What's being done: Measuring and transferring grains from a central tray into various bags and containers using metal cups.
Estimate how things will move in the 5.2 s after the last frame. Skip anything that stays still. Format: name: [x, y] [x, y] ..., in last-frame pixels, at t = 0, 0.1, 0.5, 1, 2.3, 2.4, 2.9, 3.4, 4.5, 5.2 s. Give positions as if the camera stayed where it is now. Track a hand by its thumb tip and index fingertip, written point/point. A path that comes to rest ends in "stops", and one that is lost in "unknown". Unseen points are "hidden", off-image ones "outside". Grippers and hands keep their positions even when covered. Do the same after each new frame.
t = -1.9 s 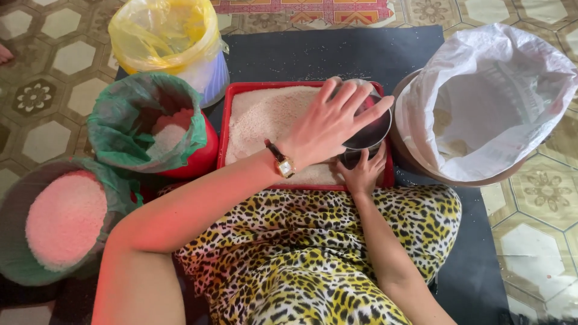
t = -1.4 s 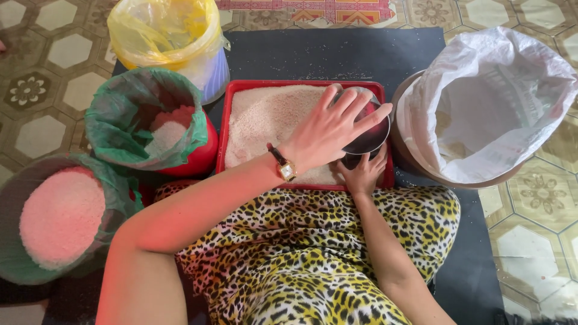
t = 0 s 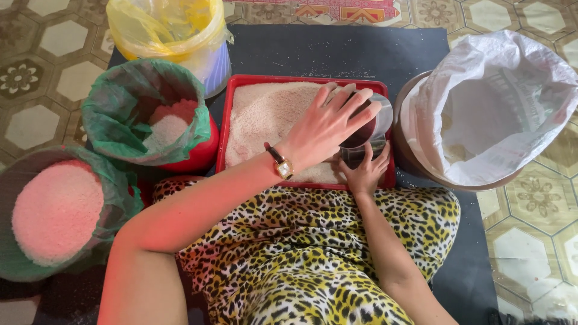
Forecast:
small steel cup: [368, 120] [368, 120] [362, 118] [357, 117] [328, 115] [317, 113] [270, 128] [288, 127] [298, 135] [298, 135]
large steel cup: [363, 153] [363, 152] [364, 150] [364, 148] [363, 143] [363, 140] [356, 127] [332, 126] [322, 97] [361, 141]
left hand: [332, 137]/[374, 102] [332, 136]/[371, 102] [330, 136]/[371, 101] [325, 128]/[366, 100] [315, 135]/[334, 104] [308, 134]/[319, 109] [285, 135]/[281, 130] [282, 124]/[278, 123] [315, 163]/[316, 154] [315, 169]/[310, 160]
right hand: [341, 158]/[367, 141] [342, 158]/[367, 142] [343, 159]/[367, 140] [343, 159]/[366, 139] [342, 158]/[366, 138] [343, 158]/[368, 137] [333, 140]/[357, 117] [328, 131]/[353, 117] [313, 130]/[320, 94] [337, 157]/[370, 139]

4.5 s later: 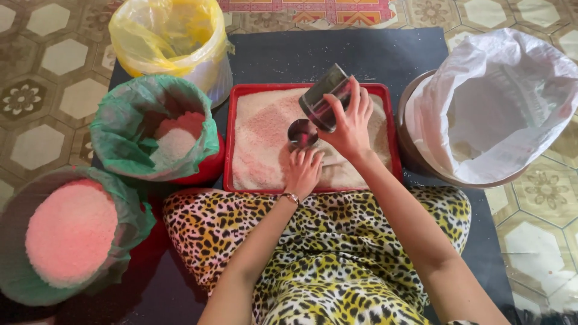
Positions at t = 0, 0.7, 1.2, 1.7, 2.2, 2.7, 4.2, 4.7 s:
small steel cup: [303, 135] [303, 135] [303, 135] [303, 135] [303, 135] [303, 135] [131, 160] [158, 149]
large steel cup: [327, 97] [366, 138] [369, 141] stops
pale leveling stick: [325, 160] [325, 160] [311, 168] [306, 115] [321, 146] [318, 157] stops
left hand: [322, 162]/[323, 153] [323, 168]/[317, 159] [304, 170]/[298, 163] [298, 122]/[298, 110] [313, 152]/[315, 139] [315, 155]/[307, 141] [158, 156]/[102, 146] [171, 168]/[157, 128]
right hand: [320, 129]/[325, 93] [344, 154]/[375, 135] [346, 157]/[376, 140] stops

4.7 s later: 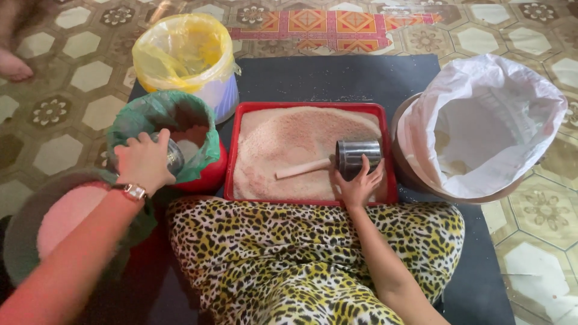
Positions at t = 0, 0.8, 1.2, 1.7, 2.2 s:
small steel cup: [158, 157] [218, 123] [300, 126] [288, 148] [283, 153]
left hand: [169, 175]/[158, 138] [230, 141]/[204, 93] [308, 145]/[296, 141] [298, 164]/[284, 147] [295, 168]/[279, 159]
right hand: [335, 170]/[364, 154] [393, 215]/[412, 198] [463, 274]/[466, 277] [459, 277]/[456, 277] [484, 284]/[477, 288]

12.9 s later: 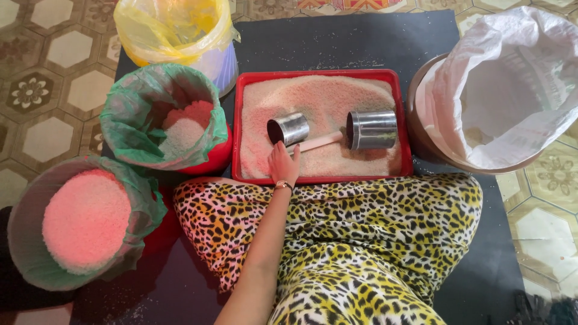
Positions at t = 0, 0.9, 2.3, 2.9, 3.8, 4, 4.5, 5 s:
small steel cup: [288, 129] [288, 129] [282, 132] [296, 132] [311, 132] stops
large steel cup: [371, 130] [371, 130] [365, 115] [337, 122] [362, 116] [356, 104] [340, 101] [369, 125]
pale leveling stick: [316, 143] [316, 143] [316, 143] [316, 143] [316, 143] [316, 143] [316, 143] [319, 158]
left hand: [299, 146]/[283, 142] [297, 145]/[284, 143] [283, 141]/[280, 145] [308, 135]/[298, 134] [325, 143]/[322, 141] [323, 151]/[321, 137] [319, 163]/[315, 151] [322, 162]/[315, 152]
right hand: [555, 215]/[553, 227] [485, 251]/[505, 246] [341, 129]/[368, 104] [323, 140]/[344, 111] [347, 132]/[375, 105] [340, 132]/[360, 99] [329, 133]/[339, 98] [352, 152]/[367, 123]

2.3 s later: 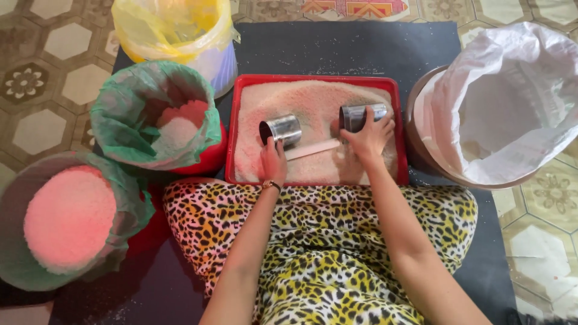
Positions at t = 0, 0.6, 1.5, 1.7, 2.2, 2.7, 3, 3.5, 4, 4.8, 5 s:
small steel cup: [280, 131] [295, 132] [309, 133] [308, 131] [310, 131] [310, 131] [310, 131] [310, 131] [310, 131] [296, 128] [271, 137]
large steel cup: [364, 118] [336, 124] [362, 119] [356, 106] [340, 102] [368, 128] [374, 142] stops
pale leveling stick: [312, 149] [312, 149] [312, 149] [312, 149] [312, 149] [316, 159] [322, 142] [315, 120] [315, 158] [309, 157] [309, 157]
left hand: [281, 141]/[278, 144] [306, 135]/[296, 134] [323, 144]/[320, 142] [321, 152]/[320, 138] [317, 164]/[313, 152] [319, 163]/[313, 152] [319, 144]/[318, 134] [312, 125]/[315, 115] [311, 154]/[307, 134] [305, 140]/[288, 144] [277, 141]/[255, 145]
right hand: [340, 131]/[368, 106] [322, 141]/[344, 113] [345, 134]/[375, 108] [339, 134]/[360, 101] [328, 134]/[339, 99] [350, 155]/[366, 126] [353, 161]/[378, 140] stops

